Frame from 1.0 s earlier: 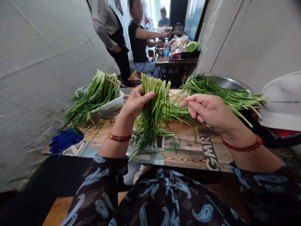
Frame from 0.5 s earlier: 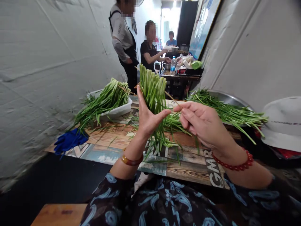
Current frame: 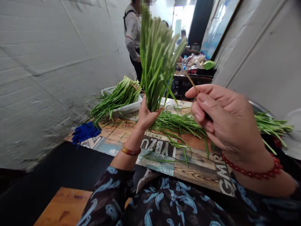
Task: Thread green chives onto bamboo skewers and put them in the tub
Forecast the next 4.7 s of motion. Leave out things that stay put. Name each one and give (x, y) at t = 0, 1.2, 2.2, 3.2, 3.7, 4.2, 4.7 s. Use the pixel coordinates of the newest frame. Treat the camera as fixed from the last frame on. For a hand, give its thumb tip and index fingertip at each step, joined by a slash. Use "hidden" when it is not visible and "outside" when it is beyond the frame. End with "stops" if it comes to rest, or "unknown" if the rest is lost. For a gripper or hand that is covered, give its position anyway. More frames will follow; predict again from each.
skewered bunch of green chives: (155, 63) (121, 96) hidden (125, 93) stops
single green chive stalk: hidden hidden hidden (177, 134) (168, 118) (164, 110) (172, 115)
left hand: (164, 108)/(157, 98) (116, 101)/(111, 93) unknown
right hand: (195, 94)/(187, 97) (130, 86)/(129, 84) (179, 121)/(177, 117) (218, 158)/(212, 154) (188, 185)/(178, 175) (150, 170)/(143, 160) (184, 143)/(180, 137)

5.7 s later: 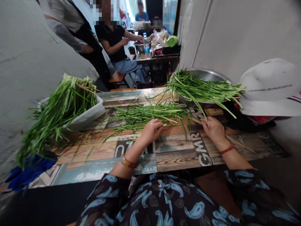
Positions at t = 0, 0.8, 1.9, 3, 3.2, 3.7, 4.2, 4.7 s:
handful of loose green chives: (207, 89) (207, 89) (202, 88) (206, 69) (206, 53) (134, 107) (143, 114) (143, 114)
single green chive stalk: hidden hidden hidden hidden hidden (196, 106) (196, 106) (181, 111)
left hand: (164, 127)/(165, 129) (165, 130)/(167, 128) (160, 127)/(161, 126) (159, 125)/(160, 124) (160, 125)/(161, 124) (160, 128)/(161, 121) (153, 125)/(158, 115) (153, 126)/(157, 117)
right hand: (203, 122)/(201, 120) (210, 116)/(207, 112) (214, 93)/(221, 90) (230, 61)/(231, 55) (232, 46)/(231, 35) (160, 111)/(156, 106) (182, 120)/(179, 116) (183, 109)/(182, 108)

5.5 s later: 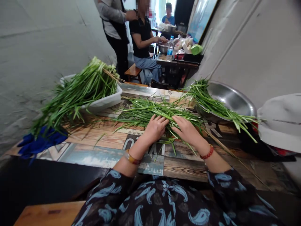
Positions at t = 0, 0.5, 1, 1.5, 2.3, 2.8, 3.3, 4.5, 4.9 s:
single green chive stalk: hidden hidden hidden hidden hidden hidden (161, 127) (157, 116) (154, 117)
thin limp chive leaf: hidden hidden (131, 107) (145, 104) (170, 123) hidden hidden hidden hidden
left hand: (165, 127)/(170, 122) (137, 112)/(137, 109) (134, 107)/(135, 108) (147, 106)/(148, 106) (170, 114)/(169, 112) (133, 105)/(132, 99) (174, 130)/(171, 132) (170, 115)/(172, 116) (169, 115)/(171, 116)
right hand: (173, 128)/(170, 118) (174, 131)/(168, 123) (180, 128)/(177, 118) (169, 131)/(164, 127) (172, 129)/(166, 129) (175, 126)/(172, 128) (180, 126)/(177, 125) (225, 143)/(224, 143) (230, 142)/(226, 139)

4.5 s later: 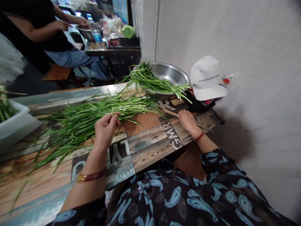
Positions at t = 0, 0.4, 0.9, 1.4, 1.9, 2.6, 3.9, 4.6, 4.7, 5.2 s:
thin bamboo skewer: (181, 117) (182, 113) (175, 114) (168, 121) (141, 142) (146, 135) (148, 134) stops
single green chive stalk: (101, 124) (99, 126) (106, 132) (104, 133) (95, 136) (105, 129) (117, 129) stops
left hand: (118, 115)/(122, 115) (116, 116)/(121, 115) (118, 117)/(126, 120) (118, 118)/(122, 122) (116, 118)/(118, 123) (121, 117)/(124, 121) (127, 121)/(129, 123) (126, 120)/(128, 121) stops
right hand: (179, 116)/(179, 117) (182, 114)/(179, 112) (171, 111)/(168, 110) (165, 120)/(162, 118) (132, 138)/(131, 139) (132, 126)/(128, 125) (132, 121)/(129, 119) (130, 125)/(126, 123) stops

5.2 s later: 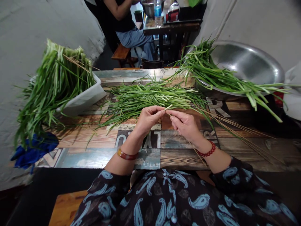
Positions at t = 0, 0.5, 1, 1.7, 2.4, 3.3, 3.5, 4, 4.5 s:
thin bamboo skewer: (186, 137) (187, 137) (187, 137) (186, 137) (183, 137) (192, 149) (193, 143) (194, 139) (193, 139)
single green chive stalk: (155, 116) (156, 116) (157, 118) (157, 117) (154, 118) (160, 137) (163, 130) (167, 125) (166, 125)
single green chive stalk: hidden hidden hidden hidden hidden (156, 111) (160, 113) (166, 118) (165, 118)
left hand: (168, 112)/(167, 112) (166, 112)/(167, 113) (167, 113)/(166, 117) (169, 112)/(167, 115) (168, 113)/(166, 116) (169, 115)/(170, 114) (168, 113)/(167, 115) (175, 115)/(174, 118) (174, 116)/(173, 118)
right hand: (170, 117)/(164, 112) (170, 116)/(165, 113) (170, 115)/(168, 118) (170, 116)/(167, 118) (168, 119)/(167, 122) (172, 136)/(171, 138) (175, 130)/(174, 132) (177, 121)/(175, 124) (176, 122)/(173, 123)

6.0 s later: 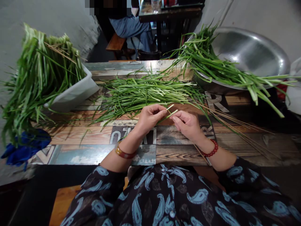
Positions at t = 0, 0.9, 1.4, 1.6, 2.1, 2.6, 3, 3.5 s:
single green chive stalk: (162, 121) (161, 124) (158, 127) (159, 126) (164, 121) stops
single green chive stalk: (160, 114) (161, 120) (158, 123) (159, 122) (164, 118) stops
single green chive stalk: hidden hidden (144, 97) (145, 100) (160, 113) stops
left hand: (169, 112)/(167, 115) (167, 114)/(168, 116) (150, 99)/(152, 97) (152, 100)/(153, 101) (168, 111)/(170, 113) (168, 111)/(168, 114) stops
right hand: (172, 118)/(170, 120) (170, 118)/(170, 117) (168, 120)/(168, 119) (168, 119)/(168, 118) (172, 115)/(169, 114) stops

